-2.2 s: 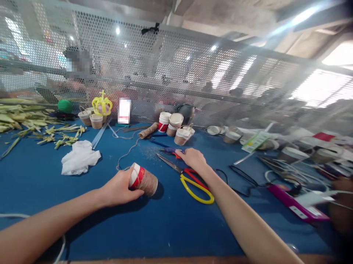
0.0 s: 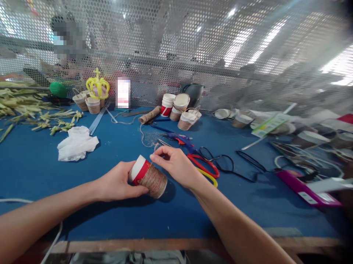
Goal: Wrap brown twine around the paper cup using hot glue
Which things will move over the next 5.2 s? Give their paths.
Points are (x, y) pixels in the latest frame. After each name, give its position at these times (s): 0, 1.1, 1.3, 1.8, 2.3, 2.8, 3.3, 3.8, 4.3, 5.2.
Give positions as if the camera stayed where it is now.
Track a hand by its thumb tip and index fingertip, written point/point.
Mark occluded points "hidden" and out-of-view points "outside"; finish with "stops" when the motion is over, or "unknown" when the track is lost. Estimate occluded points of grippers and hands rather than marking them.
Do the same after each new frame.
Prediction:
red and white paper cup wrapped in twine: (149, 177) (149, 175) (149, 176) (148, 176) (145, 168) (142, 159) (147, 173) (152, 191) (149, 180) (145, 165)
blue hot glue gun: (183, 140) (183, 140) (183, 140) (183, 140) (183, 140) (183, 140) (183, 140) (183, 140) (179, 137) (192, 133)
brown twine strand: (151, 150) (148, 149) (148, 149) (148, 149) (147, 147) (143, 140) (147, 148) (142, 157) (142, 143) (142, 143)
left hand: (147, 189)/(145, 181) (145, 179)/(146, 177) (145, 176)/(147, 177) (144, 177)/(148, 177) (139, 168)/(144, 169) (142, 167)/(142, 163) (145, 175)/(144, 179) (151, 193)/(150, 198) (149, 182)/(150, 183) (145, 168)/(145, 168)
right hand: (150, 156)/(153, 161) (148, 155)/(151, 161) (147, 155)/(150, 161) (147, 155)/(150, 161) (150, 157)/(143, 160) (141, 174)/(141, 149) (146, 156)/(143, 154) (141, 157)/(143, 163) (178, 133)/(179, 137) (182, 142)/(187, 149)

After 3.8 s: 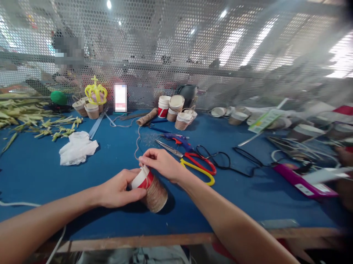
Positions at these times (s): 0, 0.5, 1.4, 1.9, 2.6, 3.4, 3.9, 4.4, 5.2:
red and white paper cup wrapped in twine: (150, 188) (147, 179) (143, 165) stops
blue hot glue gun: (179, 140) (175, 137) (184, 132) (179, 153) (180, 160) (179, 163) (179, 162) (179, 164) (182, 162)
brown twine strand: (139, 156) (142, 144) stops
left hand: (149, 191)/(148, 196) (147, 181)/(148, 182) (143, 168)/(144, 168) (143, 170)/(146, 170) (144, 175)/(147, 169) (143, 175)/(145, 162) stops
right hand: (139, 158)/(141, 163) (174, 133)/(175, 137) (176, 141)/(182, 148) (168, 164)/(175, 170) (171, 171)/(187, 179) (173, 170)/(179, 178) (174, 169)/(177, 179) (173, 170)/(178, 179) (176, 169)/(180, 178)

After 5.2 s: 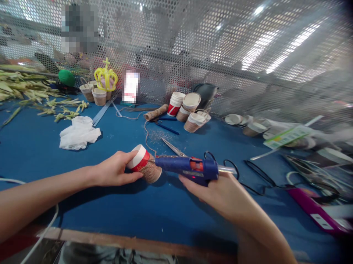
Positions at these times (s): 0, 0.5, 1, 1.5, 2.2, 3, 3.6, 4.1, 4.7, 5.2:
blue hot glue gun: (192, 168) (192, 166) (192, 165) (190, 163) (191, 171) (189, 162) (186, 174) (187, 161) (197, 130) (185, 138)
left hand: (143, 175)/(147, 162) (142, 176)/(147, 166) (142, 177)/(145, 168) (142, 177)/(145, 169) (142, 177)/(147, 166) (142, 176)/(144, 169) (143, 176)/(146, 167) (142, 176)/(146, 168) (142, 175)/(143, 168) (141, 171)/(143, 163)
right hand: (183, 174)/(186, 185) (185, 172)/(194, 184) (183, 172)/(196, 181) (182, 171)/(191, 183) (185, 176)/(193, 188) (181, 172)/(191, 183) (179, 178)/(182, 188) (177, 169)/(192, 181) (191, 135)/(192, 141) (187, 137)/(187, 144)

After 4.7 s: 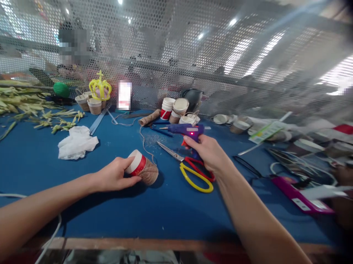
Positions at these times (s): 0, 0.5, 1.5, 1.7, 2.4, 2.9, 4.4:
red and white paper cup wrapped in twine: (142, 167) (142, 164) (146, 172) (146, 173) (146, 175) (147, 176) (143, 161)
blue hot glue gun: (188, 132) (178, 140) (183, 143) stops
brown twine strand: (143, 142) (143, 142) (157, 155) (156, 156) (154, 154) (152, 153) (139, 139)
left hand: (140, 178)/(141, 171) (139, 174)/(140, 167) (143, 180)/(143, 172) (144, 182)/(144, 174) (142, 184)/(141, 178) (143, 186)/(142, 181) (141, 170)/(143, 164)
right hand: (182, 137)/(184, 142) (179, 139)/(180, 145) (157, 164)/(150, 157) (155, 162)/(148, 157) (153, 155)/(153, 154) (150, 158)/(150, 159) (146, 161)/(143, 153)

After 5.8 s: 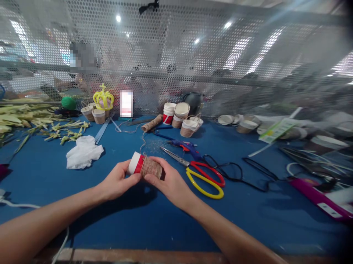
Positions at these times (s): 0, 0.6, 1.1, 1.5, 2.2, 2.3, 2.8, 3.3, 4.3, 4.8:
red and white paper cup wrapped in twine: (146, 166) (142, 170) (149, 185) (150, 193) (149, 196) (147, 187) (143, 176) (141, 171) stops
blue hot glue gun: (187, 147) (187, 147) (187, 147) (187, 147) (187, 147) (187, 147) (186, 146) (183, 152) (173, 173) (172, 176)
brown twine strand: (143, 145) (143, 145) (150, 155) (144, 153) (138, 150) (140, 143) stops
left hand: (143, 174)/(147, 170) (146, 172)/(143, 167) (150, 189)/(148, 186) (151, 180)/(141, 190) (151, 184)/(145, 194) (147, 175)/(145, 186) (143, 166)/(143, 176) (139, 161)/(139, 171) (140, 158)/(146, 165) (139, 159)/(146, 167)
right hand: (144, 174)/(148, 158) (141, 185)/(145, 161) (149, 164)/(141, 160) (142, 166)/(135, 167) (139, 149)/(145, 158) (157, 138)/(161, 148) (184, 147)/(184, 147) (174, 158)/(173, 165) (168, 180)/(170, 183) (169, 180)/(167, 183)

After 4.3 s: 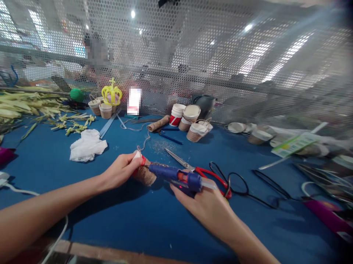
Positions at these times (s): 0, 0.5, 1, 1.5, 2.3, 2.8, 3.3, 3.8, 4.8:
blue hot glue gun: (179, 178) (177, 181) (178, 181) (175, 184) (182, 174) stops
left hand: (144, 158)/(150, 166) (144, 158)/(149, 167) (144, 158)/(151, 166) (143, 158)/(151, 167) (142, 161)/(146, 169) stops
right hand: (172, 184)/(174, 188) (173, 185)/(171, 187) (172, 187)/(170, 187) (172, 187)/(171, 190) (175, 180)/(181, 191) (174, 182)/(179, 192) (175, 180)/(180, 190) (174, 185)/(182, 197) (176, 183)/(184, 196)

